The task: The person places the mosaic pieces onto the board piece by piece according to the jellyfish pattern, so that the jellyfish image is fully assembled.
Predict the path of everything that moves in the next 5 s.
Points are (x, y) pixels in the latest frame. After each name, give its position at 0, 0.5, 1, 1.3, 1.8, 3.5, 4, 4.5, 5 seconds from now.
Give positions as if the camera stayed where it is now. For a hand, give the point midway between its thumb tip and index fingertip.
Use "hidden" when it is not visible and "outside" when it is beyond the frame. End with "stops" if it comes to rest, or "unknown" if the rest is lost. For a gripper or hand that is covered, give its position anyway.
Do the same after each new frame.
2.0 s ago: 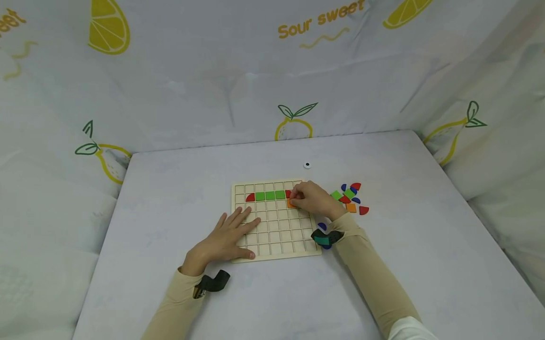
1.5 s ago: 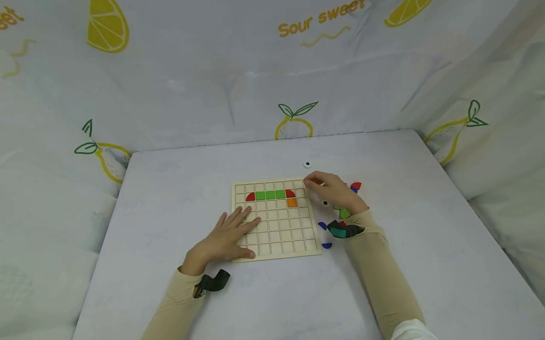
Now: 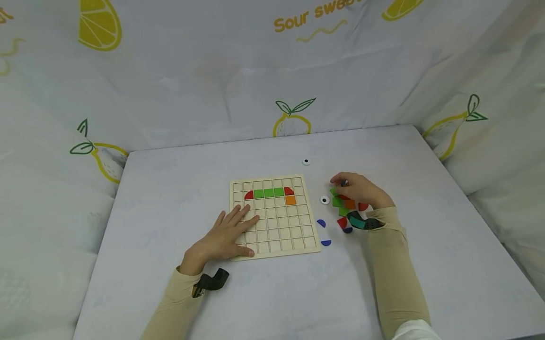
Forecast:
red quarter-circle tile: hidden (344, 197) (332, 187) (332, 186) (330, 185) (291, 209) stops
right hand: (340, 187) (350, 194) (344, 187) (339, 188) (335, 188) (295, 211) (296, 211) (297, 211) (302, 197)

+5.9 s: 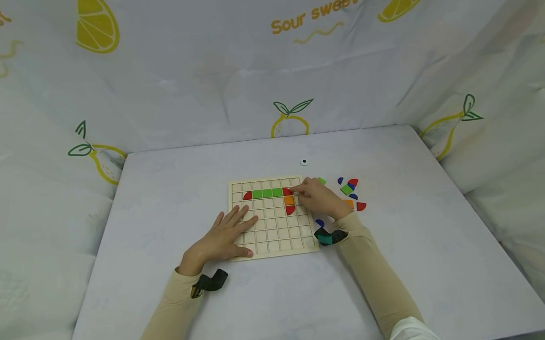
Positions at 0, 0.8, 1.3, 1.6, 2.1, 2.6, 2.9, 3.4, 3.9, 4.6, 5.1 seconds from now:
round white eye tile: hidden (323, 200) (323, 200) (323, 200) (322, 199) (308, 189) (291, 192) (280, 198) stops
right hand: (301, 193) (324, 181) (325, 184) (327, 184) (331, 201) (316, 192) (298, 195) (288, 201) (285, 202) (284, 200) (308, 172)

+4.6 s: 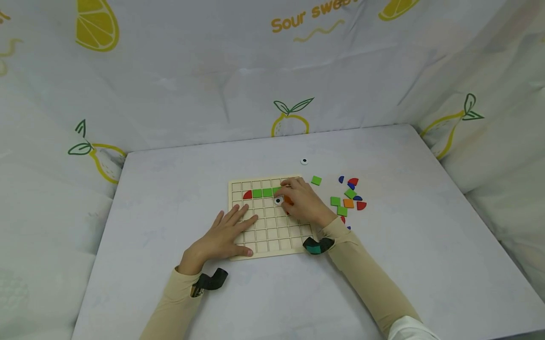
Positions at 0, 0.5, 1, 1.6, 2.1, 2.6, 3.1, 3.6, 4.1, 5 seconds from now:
round white eye tile: (304, 161) (304, 161) (305, 160) (304, 164) (291, 168) (263, 191) (258, 200) stops
right hand: (284, 200) (308, 171) (310, 161) (309, 166) (293, 171) (266, 193) (260, 204) (261, 205) (260, 205) (271, 193)

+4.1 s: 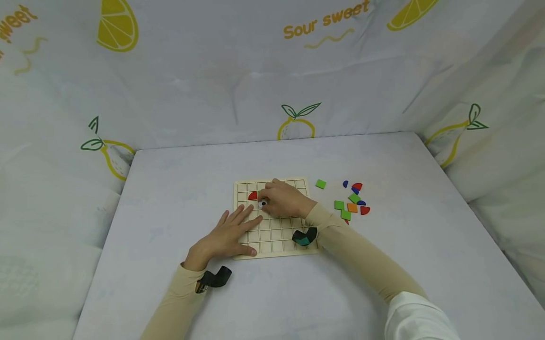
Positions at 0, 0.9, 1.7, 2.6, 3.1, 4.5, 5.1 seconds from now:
orange square tile: (353, 208) (353, 208) (353, 208) (353, 208) (353, 208) (353, 206) (341, 190)
right hand: (266, 206) (276, 194) (320, 178) (351, 180) (358, 191) (358, 208) (348, 192)

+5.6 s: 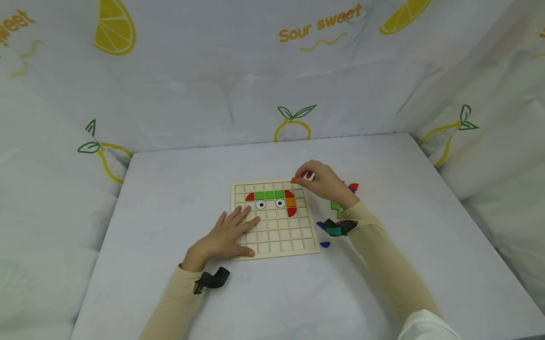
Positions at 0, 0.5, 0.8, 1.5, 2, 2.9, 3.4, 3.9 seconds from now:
orange square tile: (295, 179) (260, 189) (251, 196) (248, 205) stops
right hand: (303, 180) (266, 188) (257, 195) (253, 204) (254, 205) (255, 206) (284, 200) (322, 194)

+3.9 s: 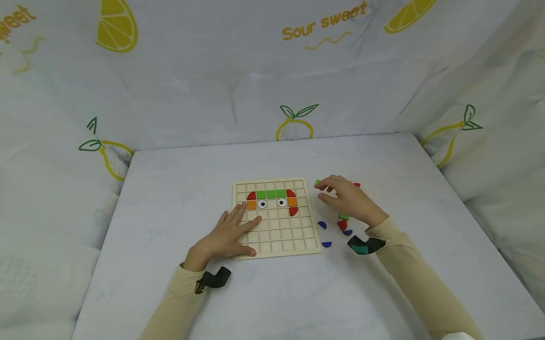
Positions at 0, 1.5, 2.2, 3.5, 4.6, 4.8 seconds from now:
right hand: (324, 194) (370, 200) (363, 201) (369, 209) (361, 210) (363, 214)

